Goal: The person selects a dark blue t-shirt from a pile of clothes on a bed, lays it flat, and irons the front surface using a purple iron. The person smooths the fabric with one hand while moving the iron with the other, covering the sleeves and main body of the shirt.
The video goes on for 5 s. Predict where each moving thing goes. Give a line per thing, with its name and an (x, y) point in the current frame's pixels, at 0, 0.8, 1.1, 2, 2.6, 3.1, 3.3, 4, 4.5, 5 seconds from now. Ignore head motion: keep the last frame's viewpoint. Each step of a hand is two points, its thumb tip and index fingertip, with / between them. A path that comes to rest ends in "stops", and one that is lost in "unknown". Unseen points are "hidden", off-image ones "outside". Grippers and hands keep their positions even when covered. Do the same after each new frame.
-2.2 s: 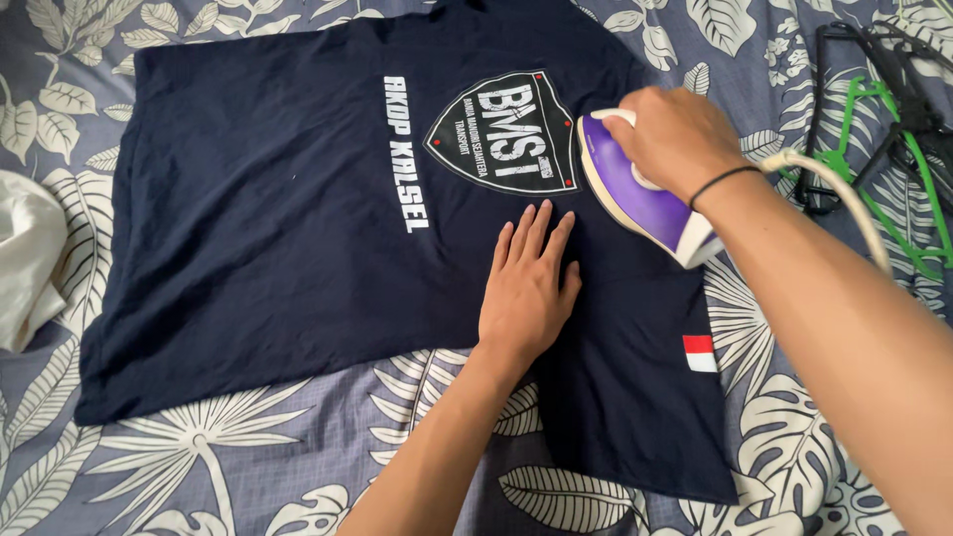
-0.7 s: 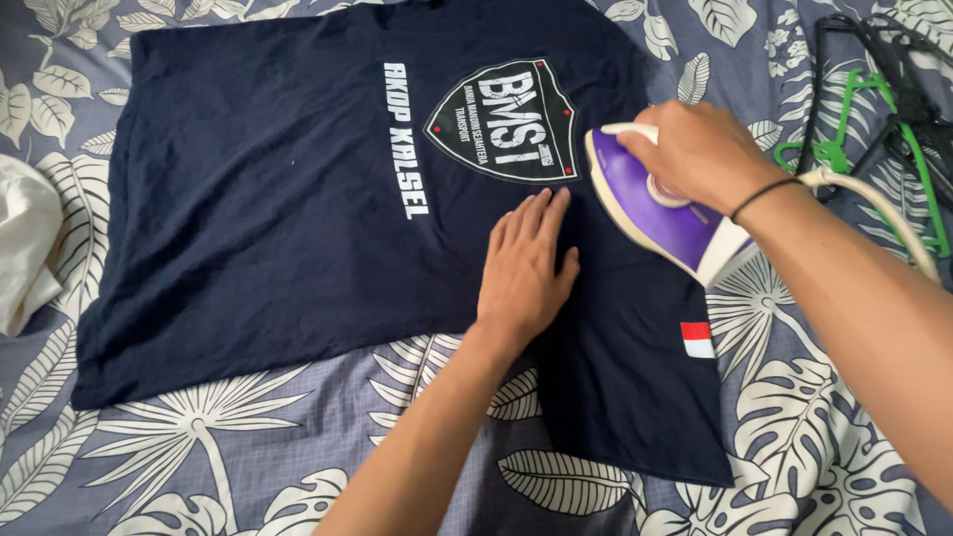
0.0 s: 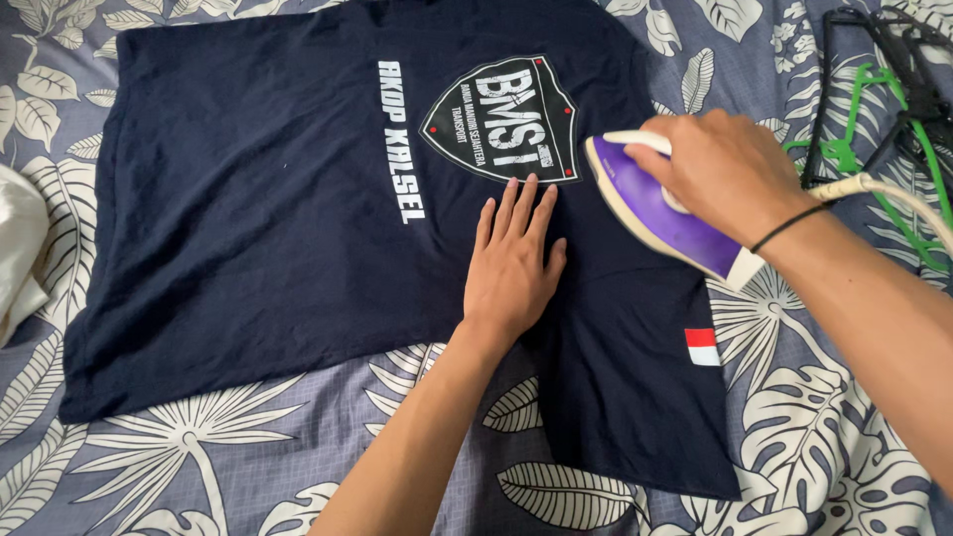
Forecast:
purple and white iron: (675, 208) (711, 214) (725, 248) (668, 299) (510, 306) (567, 308) (571, 305) (511, 306) (575, 305) (533, 281)
left hand: (561, 242)/(549, 185) (611, 321)/(615, 250) (643, 394)/(665, 329) (520, 382)/(520, 335) (475, 363)/(489, 329) (407, 359)/(429, 333) (411, 354)/(424, 334) (402, 364)/(410, 324) (408, 361)/(416, 315) (432, 353)/(470, 308)
right hand: (632, 150)/(650, 148) (668, 154)/(674, 145) (675, 190)/(674, 179) (601, 262)/(607, 245) (436, 290)/(451, 268) (493, 282)/(502, 264) (500, 284)/(511, 262) (444, 287)/(458, 261) (521, 283)/(509, 236) (490, 245)/(478, 204)

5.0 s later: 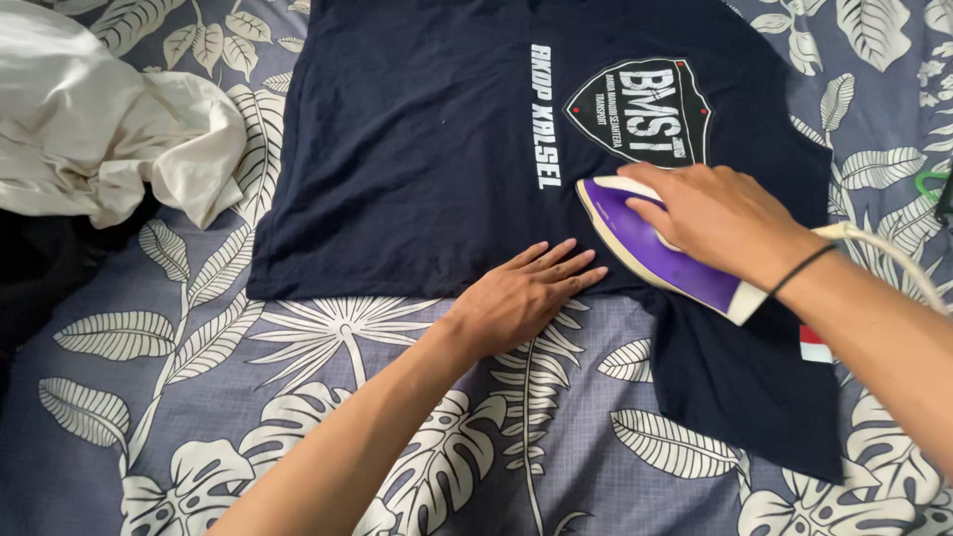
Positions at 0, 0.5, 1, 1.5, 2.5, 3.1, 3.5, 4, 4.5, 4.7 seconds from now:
purple and white iron: (670, 246) (625, 176) (642, 206) (648, 241) (655, 249) (637, 245) (588, 254) (489, 261) (487, 258) (509, 257)
left hand: (559, 301)/(602, 265) (558, 304)/(600, 265) (548, 318)/(561, 291) (509, 296)/(525, 274) (508, 298)/(524, 275) (436, 299)/(454, 267) (351, 268)/(333, 252) (286, 288)/(242, 241) (286, 209)/(269, 208) (268, 205)/(254, 204)
right hand: (636, 208)/(627, 172) (600, 127)/(610, 104) (600, 151)/(611, 147) (593, 202)/(589, 190) (601, 229)/(596, 216) (589, 221)/(593, 216) (532, 231)/(538, 224) (422, 244)/(438, 232) (425, 240)/(444, 231) (453, 238)/(467, 221)

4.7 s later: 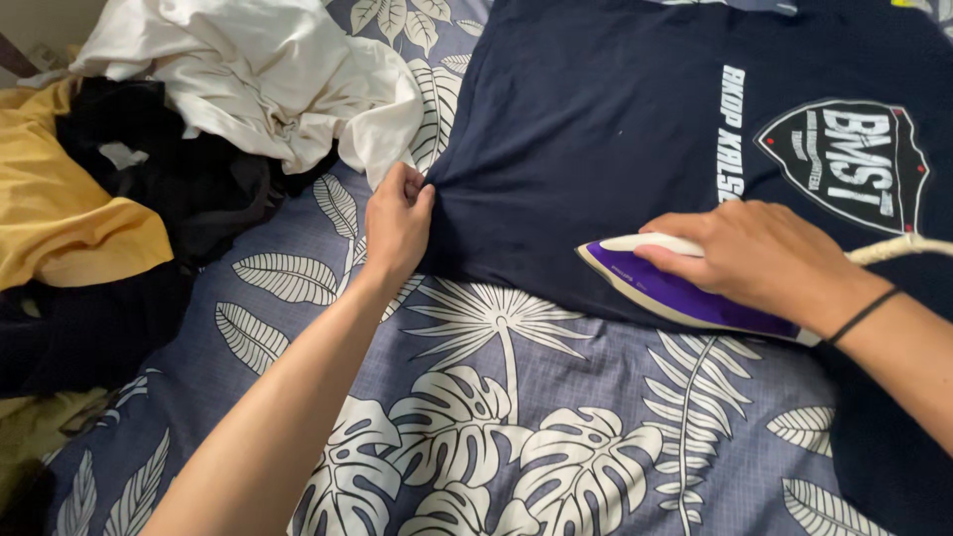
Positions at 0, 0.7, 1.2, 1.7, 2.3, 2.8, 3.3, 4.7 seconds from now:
purple and white iron: (695, 289) (636, 268) (574, 218) (551, 265) (605, 296) (656, 298) (601, 292) (561, 301)
dark blue printed t-shirt: (718, 189) (709, 185) (723, 206) (725, 206) (706, 203) stops
left hand: (432, 188)/(419, 185) (436, 193)/(416, 175) (445, 212)/(424, 202) (437, 205)/(422, 208) (422, 283)/(411, 246) (401, 291)/(392, 269) (393, 296)/(388, 278) (383, 300)/(371, 287)
right hand: (639, 258)/(645, 240) (583, 230)/(599, 221) (524, 174)/(563, 174) (484, 229)/(511, 225) (541, 266)/(559, 259) (587, 268)/(603, 261) (537, 266)/(556, 258) (503, 279)/(525, 265)

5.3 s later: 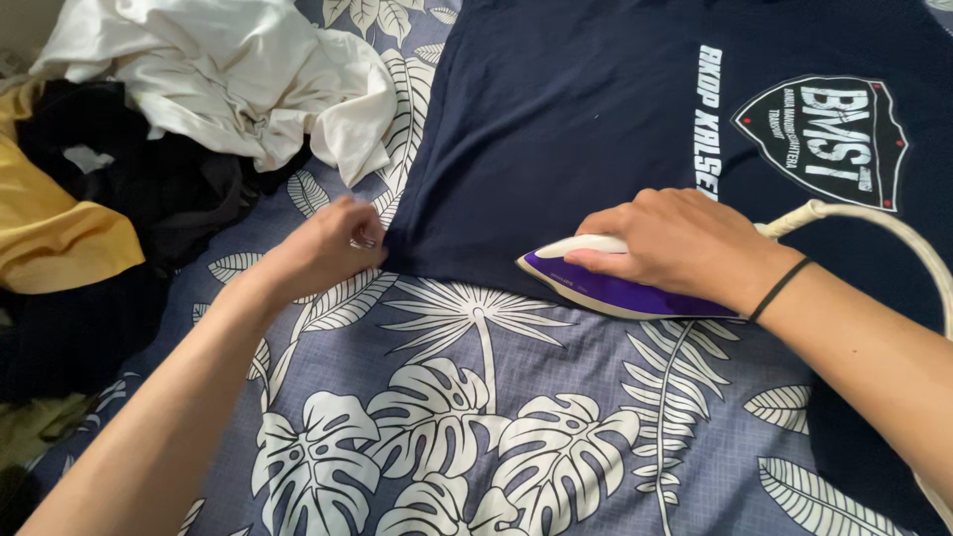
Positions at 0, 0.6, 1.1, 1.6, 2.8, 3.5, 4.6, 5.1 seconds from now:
purple and white iron: (628, 280) (599, 279) (668, 281) (749, 273) (728, 229) (751, 282) (720, 248) (761, 219)
left hand: (384, 255)/(374, 237) (479, 228)/(490, 180) (484, 234)/(489, 180) (487, 232)/(493, 176) (576, 140)/(581, 115) (532, 173)/(506, 117) (619, 280)/(606, 172) (621, 299)/(659, 250)
right hand: (563, 260)/(580, 246) (544, 264)/(562, 242) (617, 264)/(614, 234) (692, 249)/(690, 221) (683, 183)/(703, 166) (684, 244)/(686, 230) (674, 208)/(708, 193) (718, 169)/(746, 160)

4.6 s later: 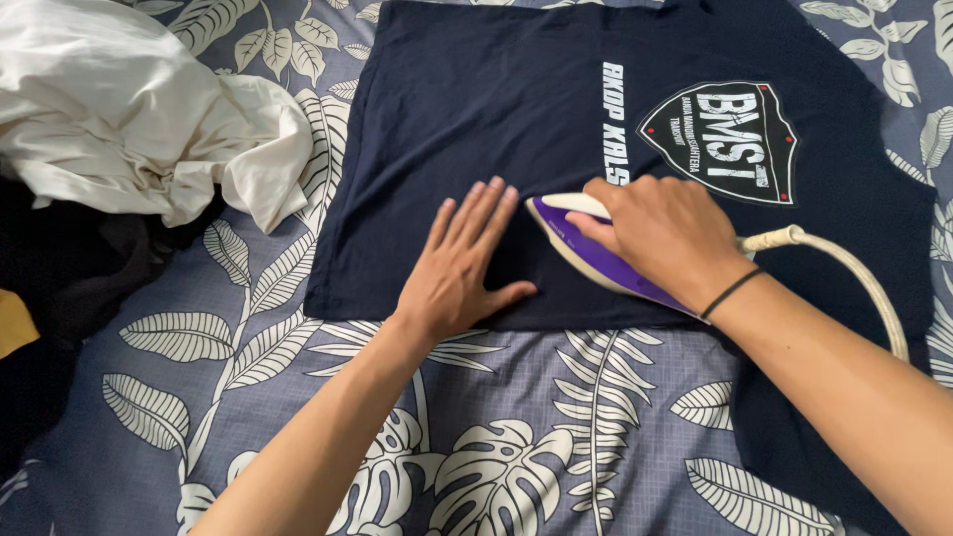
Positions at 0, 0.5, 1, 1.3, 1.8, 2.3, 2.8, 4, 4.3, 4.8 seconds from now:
purple and white iron: (618, 253) (653, 222) (720, 277) (734, 291) (750, 308) (744, 281) (699, 200) (794, 289) (847, 305) (927, 295)
left hand: (534, 293)/(507, 191) (539, 311)/(568, 260) (585, 337)/(583, 293) (610, 325)/(605, 272) (601, 330)/(608, 312) (661, 326)/(663, 303) (672, 347)/(671, 334) (691, 325)/(663, 307) (691, 331)/(721, 289) (737, 366)/(765, 336)
right hand: (572, 219)/(603, 202) (609, 179)/(635, 168) (662, 257)/(663, 234) (669, 283)/(673, 259) (693, 283)/(701, 258) (710, 234)/(712, 202) (671, 151)/(690, 135) (740, 246)/(737, 221) (793, 265)/(794, 238) (877, 256)/(884, 225)

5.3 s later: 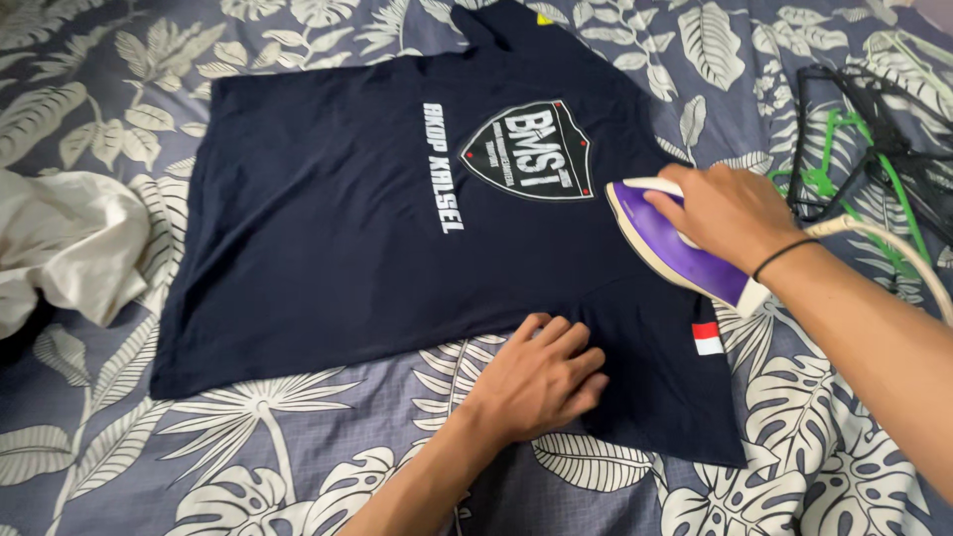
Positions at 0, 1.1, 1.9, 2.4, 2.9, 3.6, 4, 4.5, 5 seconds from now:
purple and white iron: (683, 243) (648, 206) (657, 217) (645, 178) (678, 211) (712, 240) (689, 295) (651, 265) (648, 298)
left hand: (605, 386)/(594, 363) (589, 308)/(589, 257) (587, 314)/(590, 264) (588, 313)/(590, 261) (600, 354)/(621, 318) (722, 478)/(721, 463) (732, 484)/(720, 453) (546, 363)/(570, 329) (534, 356)/(548, 330)
right hand: (648, 198)/(670, 189) (613, 155)/(631, 155) (622, 171)/(622, 155) (619, 130)/(633, 124) (644, 164)/(650, 159) (663, 204)/(659, 193) (636, 277)/(621, 261) (604, 236)/(603, 220) (588, 275)/(590, 262)

